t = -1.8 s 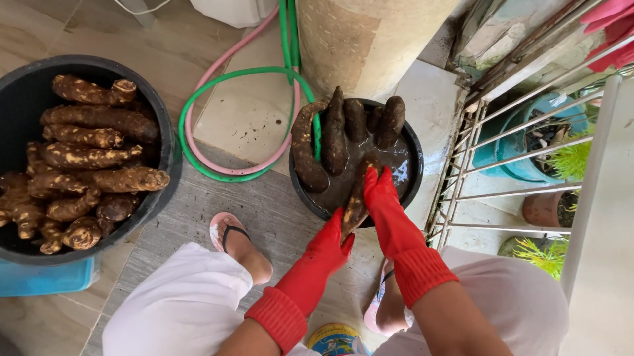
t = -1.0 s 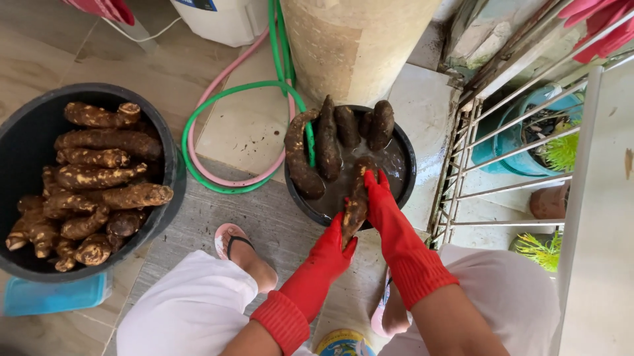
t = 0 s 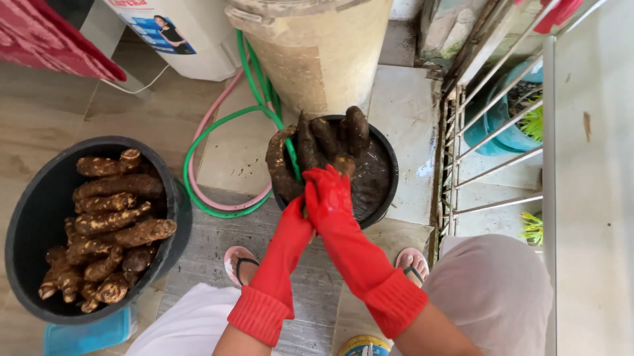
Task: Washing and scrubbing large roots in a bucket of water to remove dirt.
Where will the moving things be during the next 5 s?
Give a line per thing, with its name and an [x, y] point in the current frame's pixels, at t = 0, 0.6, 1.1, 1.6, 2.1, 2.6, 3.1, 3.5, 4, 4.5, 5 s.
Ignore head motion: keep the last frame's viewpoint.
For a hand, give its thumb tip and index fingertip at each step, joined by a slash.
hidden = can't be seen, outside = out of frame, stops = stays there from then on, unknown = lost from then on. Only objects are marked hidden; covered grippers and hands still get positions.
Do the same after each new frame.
long mottled cassava root: [332, 180] [340, 198] [328, 185] [315, 184] [318, 185] [322, 180] [339, 147] [352, 138] [366, 145] [335, 119] [336, 124]
left hand: [320, 216]/[319, 197] [326, 242]/[321, 209] [310, 233]/[309, 207] [290, 202]/[295, 195] [316, 215]/[304, 205] [320, 214]/[330, 223] [359, 201]/[350, 183] [355, 189]/[344, 187] [333, 170]/[340, 166] [380, 143]/[369, 136] [363, 176]/[357, 165]
right hand: [310, 177]/[309, 167] [336, 163]/[340, 160] [353, 149]/[350, 156] [360, 152]/[357, 163] [342, 148]/[360, 167] [341, 140]/[337, 141] [331, 116]/[353, 100] [355, 109]/[375, 99] [362, 118]/[392, 108] [335, 114]/[355, 101] [339, 116]/[359, 97]

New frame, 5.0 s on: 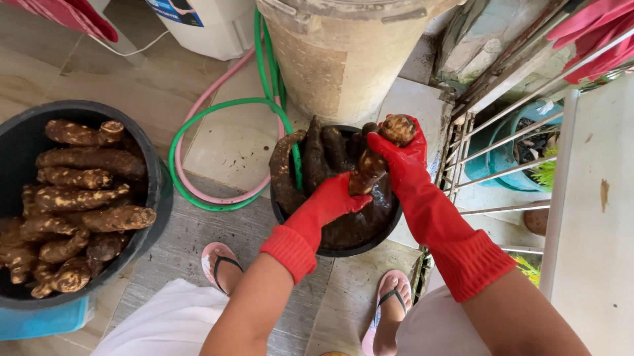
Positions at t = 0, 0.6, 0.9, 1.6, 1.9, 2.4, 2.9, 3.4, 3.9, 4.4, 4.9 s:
long mottled cassava root: [375, 161] [374, 160] [377, 148] [327, 133] [181, 125] [58, 156] [72, 142] stops
curved dark cassava root: [281, 174] [281, 174] [281, 174] [281, 174] [281, 174] [281, 174] [299, 171] [324, 187] [365, 162] [378, 187] [375, 186]
left hand: [373, 202]/[367, 189] [357, 213]/[352, 202] [347, 199]/[338, 187] [291, 174]/[280, 165] [205, 177]/[197, 186] [130, 154]/[113, 155] [316, 168]/[303, 168] [342, 158]/[338, 157] [350, 150]/[346, 136] [339, 192]/[345, 186] [345, 171]/[347, 179]
right hand: [363, 138]/[388, 122] [381, 140]/[400, 112] [399, 126]/[414, 111] [402, 120]/[387, 121] [366, 151]/[365, 143] [343, 184]/[353, 175] [350, 184]/[345, 178] [337, 183]/[344, 157] [331, 178]/[358, 149] [359, 174]/[367, 174] [377, 167]/[370, 168]

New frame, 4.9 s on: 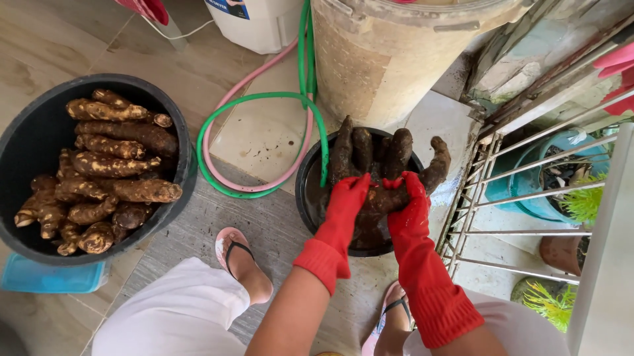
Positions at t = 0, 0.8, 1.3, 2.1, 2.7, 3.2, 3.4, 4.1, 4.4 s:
curved dark cassava root: [404, 193] [402, 190] [401, 186] [383, 194] [381, 195] [392, 190] [391, 191] [401, 197] [396, 200]
left hand: [374, 174]/[374, 183] [361, 179]/[369, 188] [362, 178]/[365, 179] [392, 224]/[390, 197] [382, 223]/[386, 208] [378, 224]/[370, 201] [379, 224]/[377, 199] [366, 227]/[363, 196] [376, 239]/[356, 216]
right hand: [410, 174]/[402, 174] [404, 181]/[398, 179] [401, 169]/[417, 157] [375, 179]/[389, 168] [373, 179]/[390, 168] [384, 175]/[401, 165] [386, 176]/[404, 164] [401, 185]/[418, 174] [385, 183]/[401, 182]

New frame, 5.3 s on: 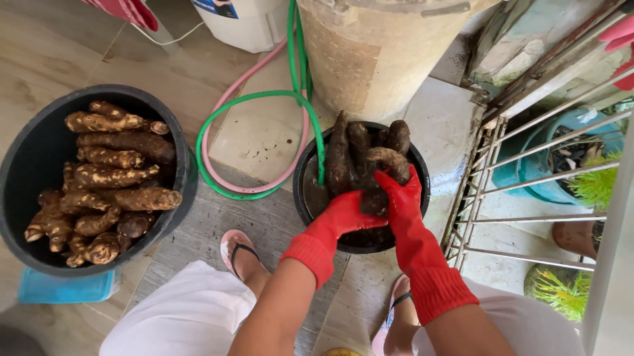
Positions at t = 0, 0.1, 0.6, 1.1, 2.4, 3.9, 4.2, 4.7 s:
curved dark cassava root: [382, 183] [386, 184] [398, 174] [396, 173] [396, 172] [402, 170] [406, 171] [403, 180]
left hand: [393, 219]/[379, 201] [380, 207]/[377, 200] [384, 198]/[371, 179] [365, 172]/[376, 195] [355, 168]/[355, 180] [365, 179]/[366, 184] [368, 185]/[366, 185] [366, 187]/[368, 180]
right hand: [372, 168]/[387, 164] [376, 166]/[390, 156] [404, 151]/[417, 146] [394, 150]/[407, 145] [369, 164]/[376, 158] [389, 167]/[394, 157] [395, 164]/[398, 155] [385, 176]/[397, 163]

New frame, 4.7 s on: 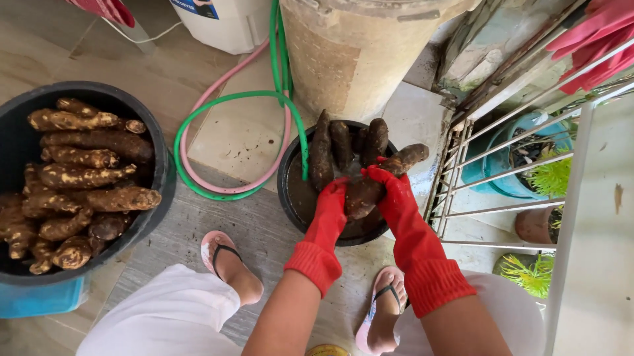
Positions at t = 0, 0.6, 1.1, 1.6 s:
curved dark cassava root: [382, 175] [375, 180] [364, 170] [367, 176]
left hand: [347, 183]/[349, 177] [364, 188]/[361, 174] [338, 168]/[344, 171] [345, 184]/[353, 188]
right hand: [367, 170]/[377, 158] [343, 175]/[364, 179] [361, 157]/[361, 151] [367, 172]/[370, 165]

